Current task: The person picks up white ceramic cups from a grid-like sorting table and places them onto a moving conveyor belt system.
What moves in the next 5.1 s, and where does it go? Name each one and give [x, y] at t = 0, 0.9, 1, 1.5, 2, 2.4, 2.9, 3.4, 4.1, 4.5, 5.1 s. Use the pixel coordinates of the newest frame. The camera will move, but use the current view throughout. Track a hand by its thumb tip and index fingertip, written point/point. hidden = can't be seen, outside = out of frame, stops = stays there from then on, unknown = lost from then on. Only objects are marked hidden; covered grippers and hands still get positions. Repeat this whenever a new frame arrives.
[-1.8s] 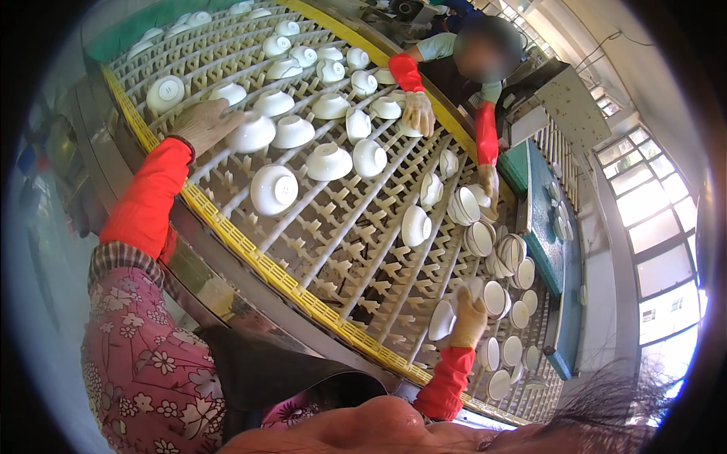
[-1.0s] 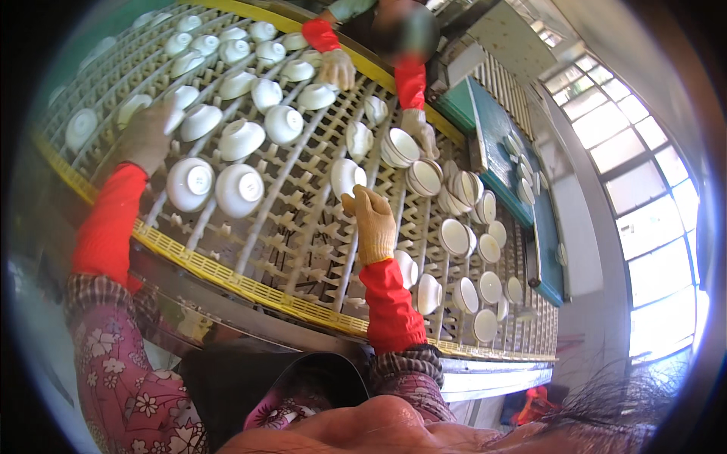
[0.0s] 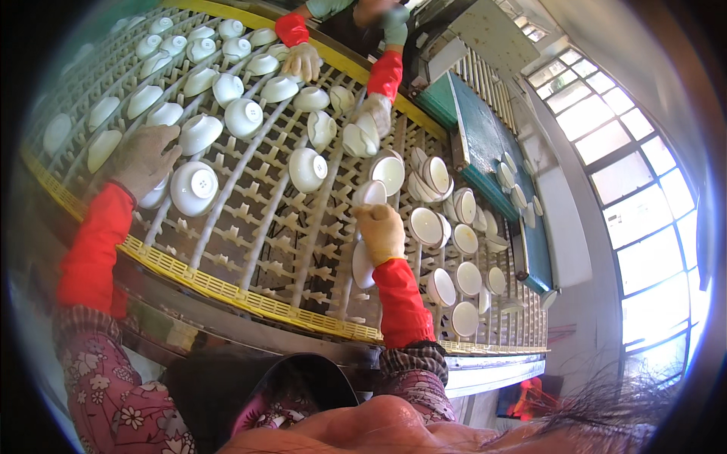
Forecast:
white ceramic bowl: [194, 188] [201, 195] [202, 194] [220, 210] [240, 227] [239, 230] [240, 232] hidden hidden hidden hidden
white ceramic bowl: [369, 199] [276, 157] stops
white ceramic bowl: [387, 174] [388, 170] [387, 172] [319, 191] [368, 267] stops
white bowl with wavy line: hidden [424, 226] [424, 226] [424, 226] [434, 231] [398, 217] [310, 214] stops
white ceramic bowl: hidden hidden hidden hidden hidden [435, 227] [436, 225] [427, 218] [346, 179] stops
white bowl with orange stain: hidden hidden hidden hidden hidden hidden hidden hidden hidden [422, 278] [406, 184]
left hand: [173, 163]/[168, 155] [211, 185]/[201, 186] [211, 184]/[201, 185] [206, 184]/[200, 181] [250, 203]/[240, 205] [266, 214]/[251, 221] [261, 213]/[245, 221] [260, 211]/[244, 217] [258, 211]/[242, 218] [254, 212]/[240, 212] [252, 212]/[241, 211]
right hand: [354, 222]/[362, 226] [356, 183]/[369, 181] [363, 194]/[378, 192] [342, 183]/[319, 188] [394, 231]/[407, 229] [391, 224]/[391, 221] [408, 230]/[414, 232] [423, 234]/[432, 232] [405, 241]/[408, 234] [413, 296]/[416, 285] [406, 206]/[411, 203]

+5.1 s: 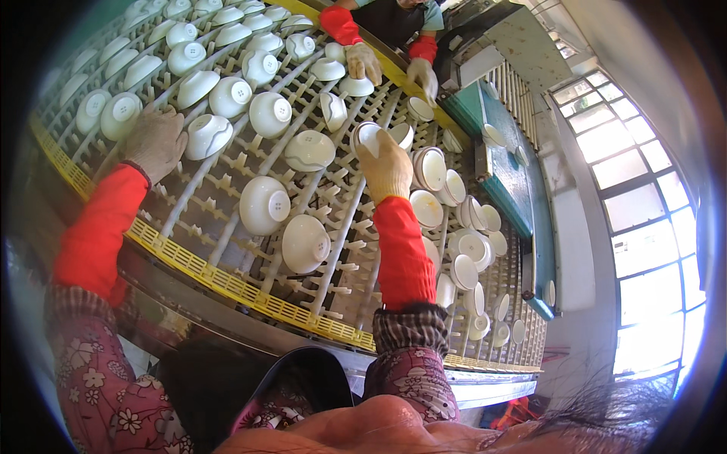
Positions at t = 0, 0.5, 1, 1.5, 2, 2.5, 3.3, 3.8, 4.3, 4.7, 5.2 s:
white bowl with orange stain: [367, 138] [349, 178] [249, 154] [257, 149] [257, 149] [262, 146] [260, 156] stops
white ceramic bowl: [376, 144] [376, 144] [369, 150] [368, 177] [352, 166] [352, 166] hidden hidden hidden hidden hidden
white ceramic bowl: hidden [424, 208] [424, 208] [424, 208] [427, 200] [387, 183] hidden hidden hidden hidden hidden
white bowl with wavy line: hidden hidden hidden hidden hidden hidden [416, 250] [337, 200] stops
white ceramic bowl: hidden hidden hidden hidden hidden hidden hidden [420, 255] [424, 249] [399, 187] [388, 181]
left hand: [182, 148]/[173, 146] [183, 148]/[182, 144] [208, 151]/[204, 146] [248, 181]/[249, 152] [250, 178]/[251, 148] [249, 174]/[248, 147] [347, 156]/[335, 144] [232, 99]/[254, 76] [217, 205]/[222, 193] [291, 254]/[301, 233] [389, 316]/[391, 308]
right hand: [364, 162]/[373, 162] [355, 183]/[347, 178] [351, 178]/[364, 165] [376, 181]/[361, 187] [404, 218]/[413, 225] [406, 192]/[384, 183] [378, 272]/[386, 259] [392, 273]/[395, 264] [405, 260]/[401, 259] [405, 210]/[402, 206] [434, 268]/[437, 273]

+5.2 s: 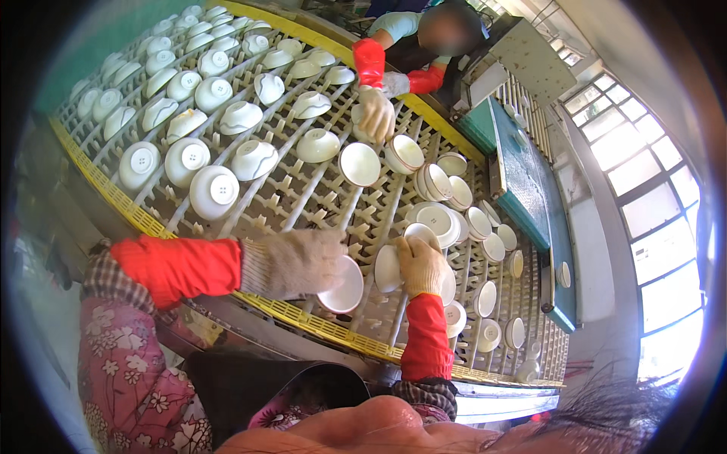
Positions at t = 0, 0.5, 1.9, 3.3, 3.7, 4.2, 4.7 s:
brown-rimmed white bowl: [341, 284] [289, 119] [272, 170] stops
white ceramic plate: [433, 224] [433, 224] [433, 224] [438, 222] [438, 230] [404, 195] [404, 195]
left hand: [326, 294]/[332, 287] [298, 132]/[289, 122] [296, 142]/[289, 134] [275, 106]/[262, 103] [245, 125]/[242, 119] [379, 313]/[399, 287] [414, 283]/[408, 277]
right hand: [400, 254]/[407, 261] [390, 251]/[399, 264] [403, 200]/[403, 206] [449, 228]/[453, 231] [450, 237]/[454, 226] [442, 237]/[442, 229] [428, 247]/[434, 245]

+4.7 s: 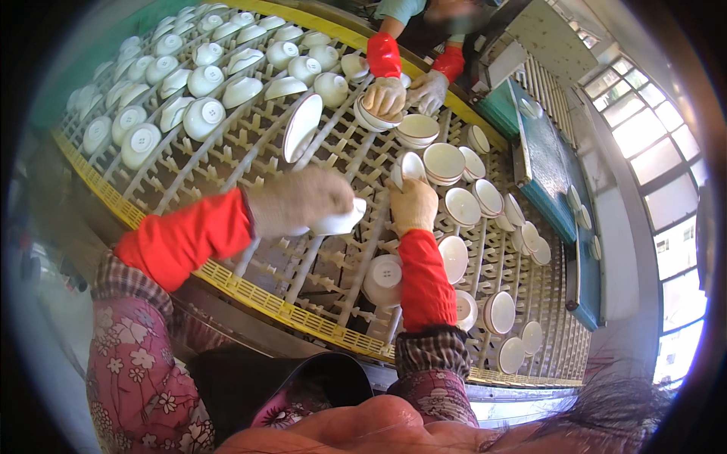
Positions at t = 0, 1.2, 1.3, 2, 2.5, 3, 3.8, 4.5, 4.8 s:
brown-rimmed white bowl: [338, 216] [267, 183] [264, 182] hidden hidden hidden hidden hidden hidden
white bowl with wavy line: [409, 170] [444, 243] [437, 234] [345, 151] stops
white ceramic bowl: hidden [458, 201] [458, 201] [457, 198] [399, 204] [370, 182] stops
brown-rimmed white bowl: hidden hidden hidden hidden hidden hidden [415, 307] [400, 309] [407, 293]
left hand: [334, 227]/[332, 222] [265, 199]/[261, 178] [264, 206]/[260, 185] [279, 208]/[275, 189] [308, 235]/[318, 202] [328, 248]/[336, 218] [394, 338]/[398, 325] [387, 296]/[362, 269] [390, 326]/[383, 304]
right hand: [388, 200]/[397, 198] [415, 265]/[428, 260] [420, 250]/[424, 249] [429, 217]/[440, 208] [398, 205]/[385, 209] [464, 268]/[471, 268] [410, 286]/[404, 282] [493, 315]/[498, 321] [488, 319]/[496, 321]

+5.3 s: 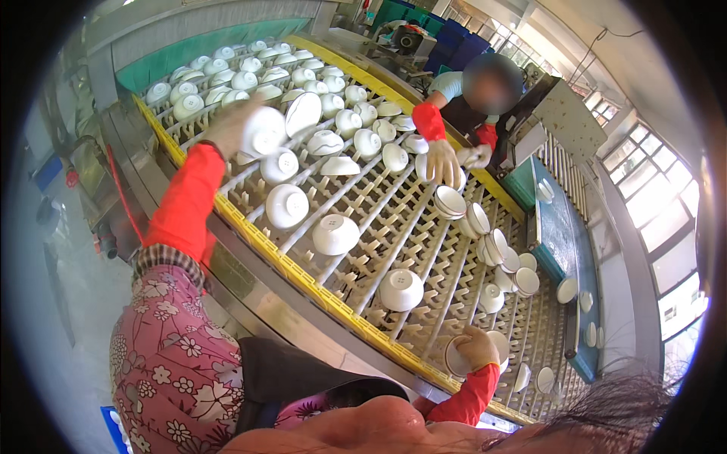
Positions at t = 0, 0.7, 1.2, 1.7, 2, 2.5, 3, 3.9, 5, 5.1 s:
brown-rimmed white bowl: [261, 132] [254, 152] [278, 167] [278, 167] [278, 167] [278, 167] hidden hidden hidden hidden
white ceramic bowl: [461, 355] [444, 206] [447, 210] [447, 210] [447, 210] [447, 210] hidden hidden hidden hidden
white ceramic bowl: hidden [493, 346] [493, 326] [491, 332] [469, 290] [403, 208] [403, 208] [403, 208] hidden hidden
brown-rimmed white bowl: [401, 289] [401, 289] [401, 289] [401, 289] [401, 289] [401, 289] [401, 289] [475, 241] [470, 268] [470, 268]
left hand: [266, 134]/[261, 125] [293, 174]/[287, 170] [338, 190]/[332, 172] [326, 223]/[316, 220] [345, 263]/[349, 243] [337, 256]/[338, 241] [349, 232]/[342, 220] [466, 271]/[447, 269] [416, 226]/[396, 216] [439, 256]/[429, 239]
right hand: [456, 350]/[460, 350] [453, 229]/[464, 211] [476, 336]/[489, 333] [470, 343]/[487, 335] [476, 296]/[480, 285] [491, 327]/[490, 320] [490, 341]/[487, 343] [489, 360]/[487, 356] [493, 366]/[489, 360] [493, 366]/[489, 360]

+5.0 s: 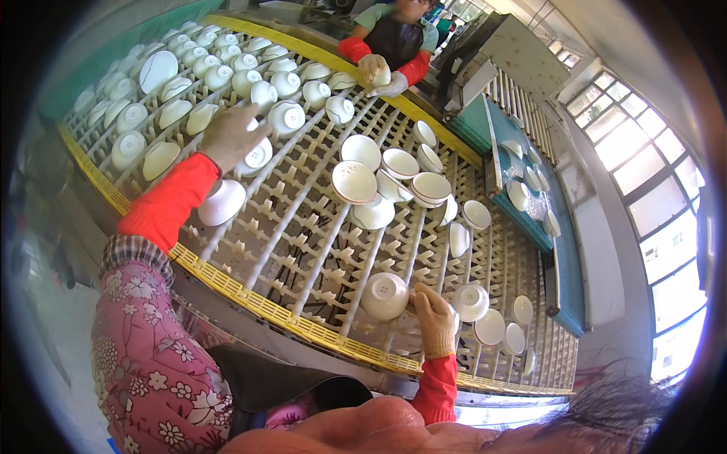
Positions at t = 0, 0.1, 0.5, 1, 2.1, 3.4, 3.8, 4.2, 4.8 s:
brown-rimmed white bowl: [431, 187] [431, 187] [431, 187] [431, 187] [431, 187] [424, 176] [416, 236] [308, 224] hidden
brown-rimmed white bowl: hidden hidden hidden hidden hidden hidden [402, 239] [368, 245] [326, 249]
left hand: [273, 143]/[255, 139] [303, 170]/[290, 154] [347, 200]/[337, 193] [340, 169]/[332, 158] [388, 200]/[386, 195] [425, 206]/[410, 200] [410, 248]/[399, 244] [311, 206]/[303, 185] [357, 242]/[347, 248]
right hand: [419, 309]/[417, 302] [418, 309]/[416, 301] [416, 314]/[411, 305] [412, 318]/[407, 308] [420, 333]/[408, 324] [429, 344]/[416, 336] [439, 342]/[426, 334] [446, 342]/[433, 335] [454, 341]/[443, 334]

